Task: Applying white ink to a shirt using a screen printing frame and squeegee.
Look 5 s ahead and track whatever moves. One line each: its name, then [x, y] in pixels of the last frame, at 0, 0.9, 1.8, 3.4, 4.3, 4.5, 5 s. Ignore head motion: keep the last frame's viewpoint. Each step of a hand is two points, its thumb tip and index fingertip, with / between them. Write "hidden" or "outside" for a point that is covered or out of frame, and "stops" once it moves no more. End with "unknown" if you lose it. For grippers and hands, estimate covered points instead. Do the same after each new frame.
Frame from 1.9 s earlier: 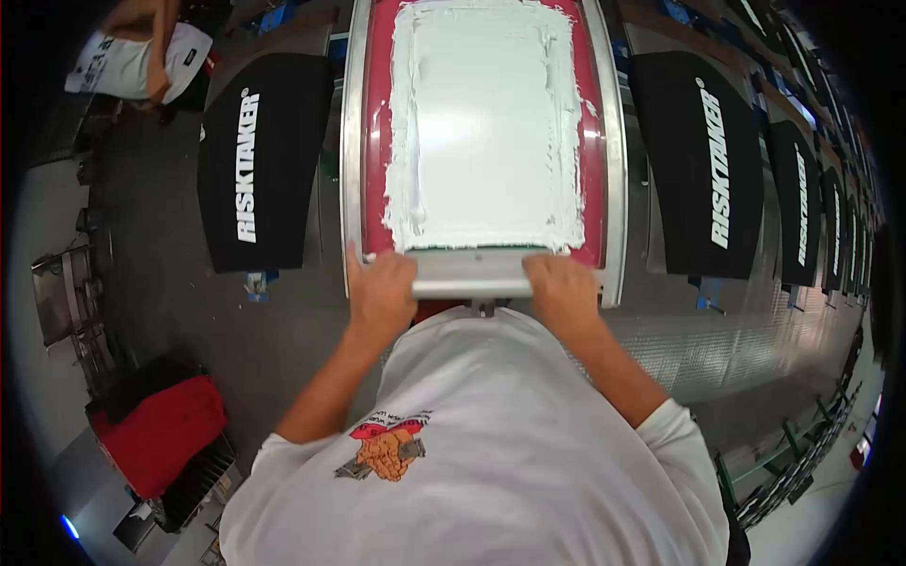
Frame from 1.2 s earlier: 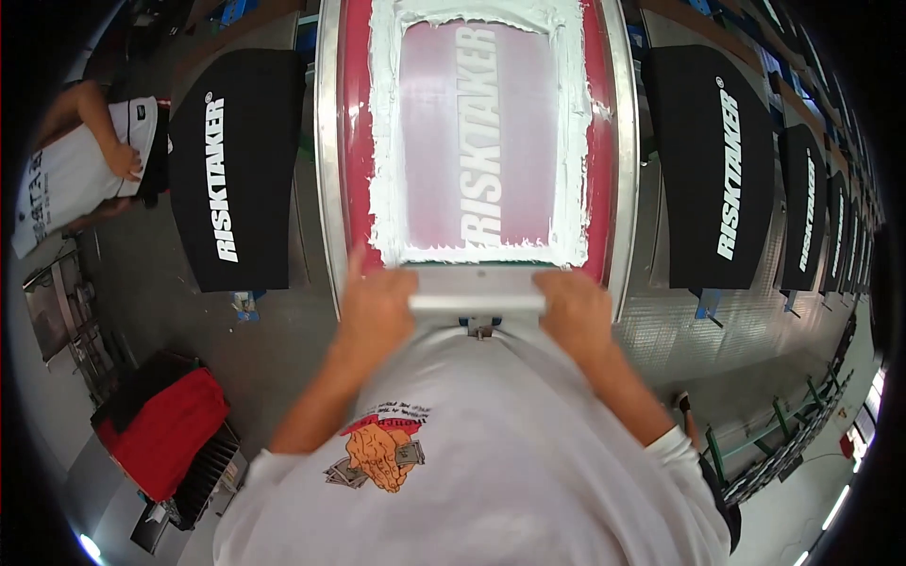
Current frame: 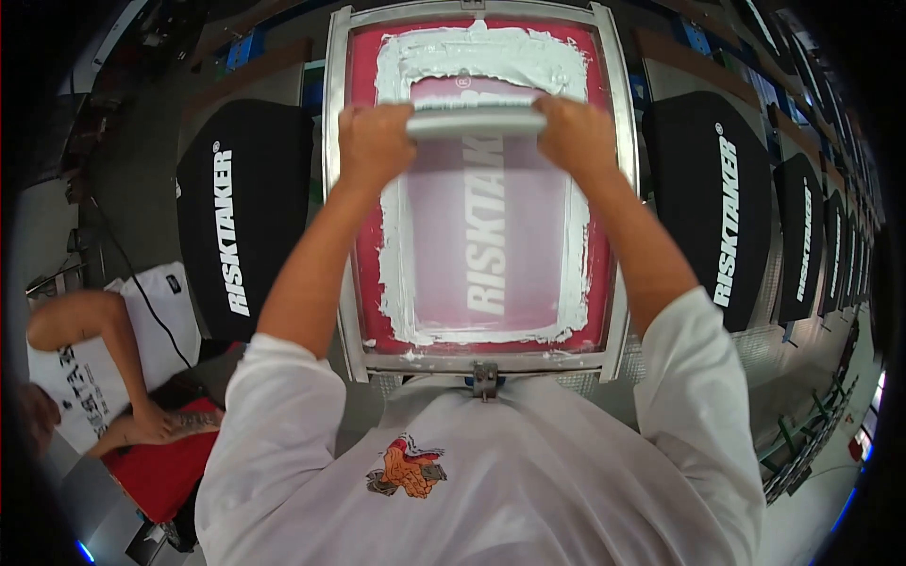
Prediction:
metal-handled squeegee: [477, 120] hidden hidden [321, 206] [371, 189] stops
left hand: [400, 128]/[408, 118] [449, 29]/[471, 10] [452, 30]/[463, 11] [309, 220]/[301, 207] [351, 206]/[332, 200] [357, 215]/[338, 204] [395, 434]/[402, 426]
right hand: [551, 119]/[539, 109] [482, 386]/[479, 378] [487, 383]/[490, 380] stops

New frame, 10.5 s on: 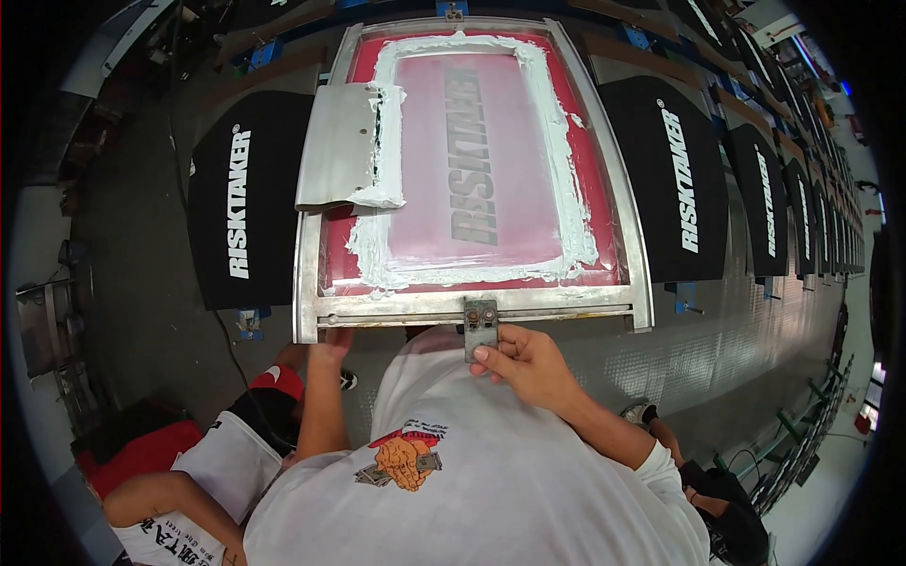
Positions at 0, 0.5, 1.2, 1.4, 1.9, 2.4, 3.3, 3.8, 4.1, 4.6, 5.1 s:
metal-handled squeegee: [348, 146] [348, 146] [348, 144] [352, 135] [394, 4] [470, 7] [481, 283] [349, 148] [342, 164] [526, 137] [582, 143]
screen printing frame with red mesh: [469, 158] [467, 153] [465, 147] [467, 145] [468, 140] [465, 138] [466, 145] [475, 141] [474, 136] [643, 157] [677, 171]
left hand: [319, 295]/[336, 286] [244, 244]/[246, 239] [325, 156]/[291, 141] [347, 138]/[328, 139] [383, 23]/outside [439, 6]/outside [459, 296]/[476, 280] [345, 143]/[333, 144] [319, 161]/[319, 165] [535, 137]/[509, 131] unknown
right hand: [478, 352]/[477, 353] [478, 350]/[473, 348] [474, 349]/[475, 352] [475, 348]/[477, 352] [471, 353]/[476, 357] [470, 359]/[481, 362] [463, 336]/[463, 333] [509, 319]/[511, 316] [615, 232]/[605, 246] [720, 260]/[698, 268] [743, 242]/[725, 257]

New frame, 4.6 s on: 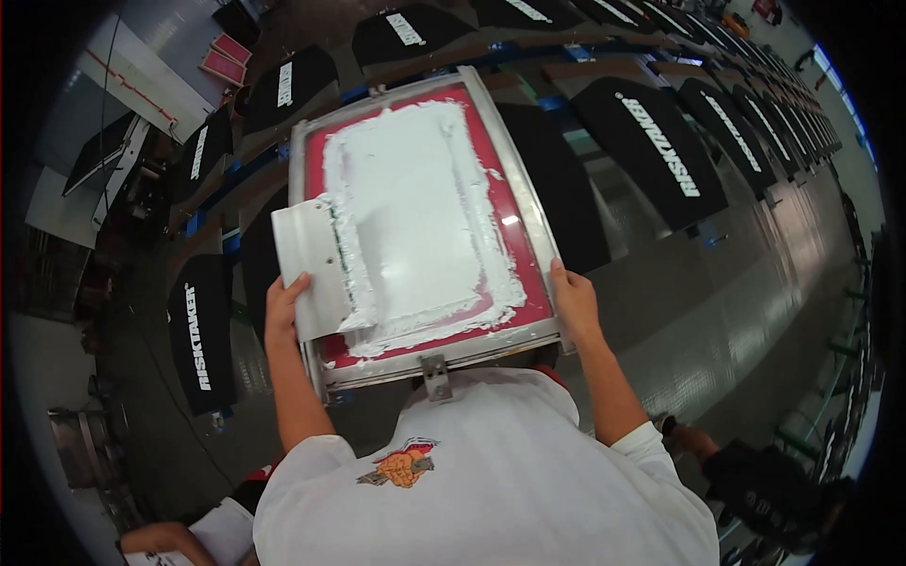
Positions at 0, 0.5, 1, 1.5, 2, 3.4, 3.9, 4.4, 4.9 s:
metal-handled squeegee: [320, 266] [368, 239] [417, 214] [467, 152] [525, 237] [503, 256] [514, 230] [521, 232] [525, 230]
screen printing frame with red mesh: [413, 222] [492, 194] [494, 193] [489, 196] [498, 196] [540, 196] stops
right hand: [556, 260]/[553, 274] [617, 212]/[615, 236] [614, 237]/[626, 230] [553, 343]/[556, 340] [539, 322]/[539, 329] [638, 388]/[634, 400] [593, 403]/[590, 415] [570, 442]/[561, 456] [593, 442]/[604, 433]

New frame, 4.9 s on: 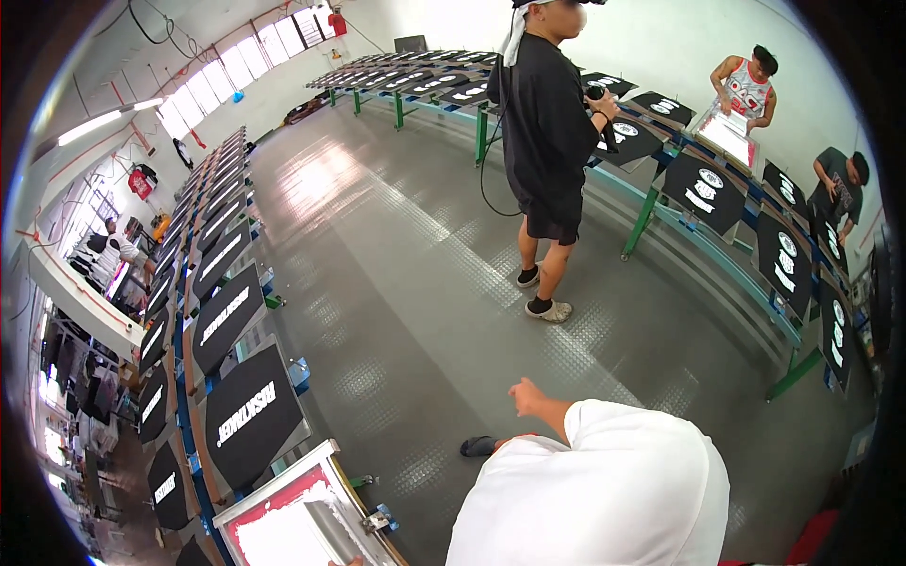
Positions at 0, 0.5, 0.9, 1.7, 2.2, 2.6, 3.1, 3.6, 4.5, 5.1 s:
right hand: [522, 406]/[511, 397] [530, 389]/[521, 390] [528, 400]/[519, 394] [526, 404]/[521, 399] [512, 409]/[521, 421] [519, 391]/[521, 401] [518, 419]/[523, 423] [519, 422]/[524, 424] [506, 409]/[523, 421] [526, 418]/[530, 421]

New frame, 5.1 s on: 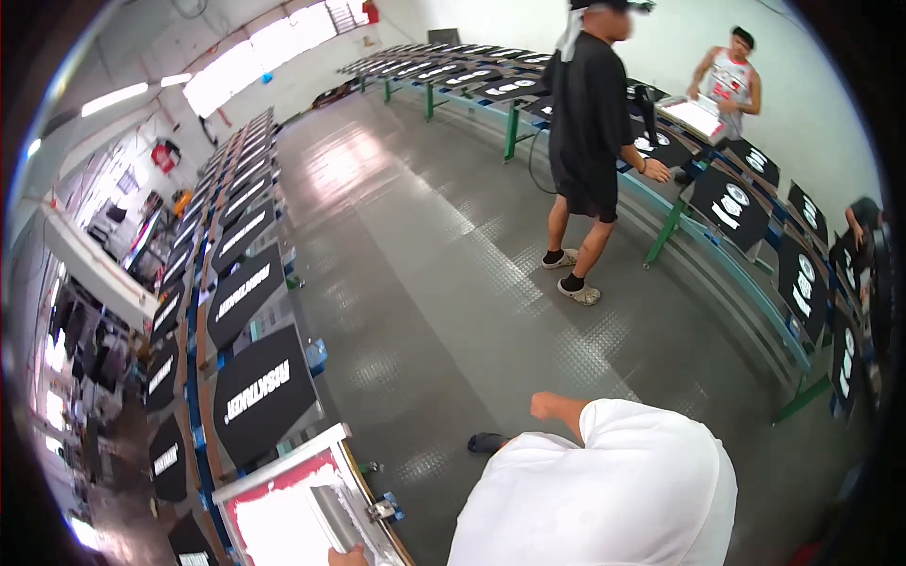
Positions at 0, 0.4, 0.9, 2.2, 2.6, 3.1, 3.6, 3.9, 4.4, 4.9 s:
metal-handled squeegee: [338, 525] [350, 516] [358, 521] [266, 540] [364, 513] [271, 539] [303, 535] [249, 535] [237, 536] [333, 532]
screen printing frame with red mesh: [299, 524] [299, 524] [299, 524] [299, 524] [299, 524] [299, 524] [299, 524] [299, 524] [317, 530] [305, 528]
left hand: [361, 545]/[338, 547] [369, 536]/[355, 542] [382, 544]/[371, 551] outside/[277, 565] [388, 548]/[374, 544] outside outside/[310, 563] [263, 559]/[255, 556] [247, 547]/[235, 543] [335, 535]/[326, 528]
right hand: [539, 416]/[543, 420] [512, 406]/[516, 405] [344, 485]/[324, 497] [257, 506]/[256, 512] [345, 474]/[342, 484] [266, 504]/[260, 507] [291, 496]/[287, 506] [247, 510]/[228, 513] [409, 498]/[423, 493] [414, 504]/[417, 497]

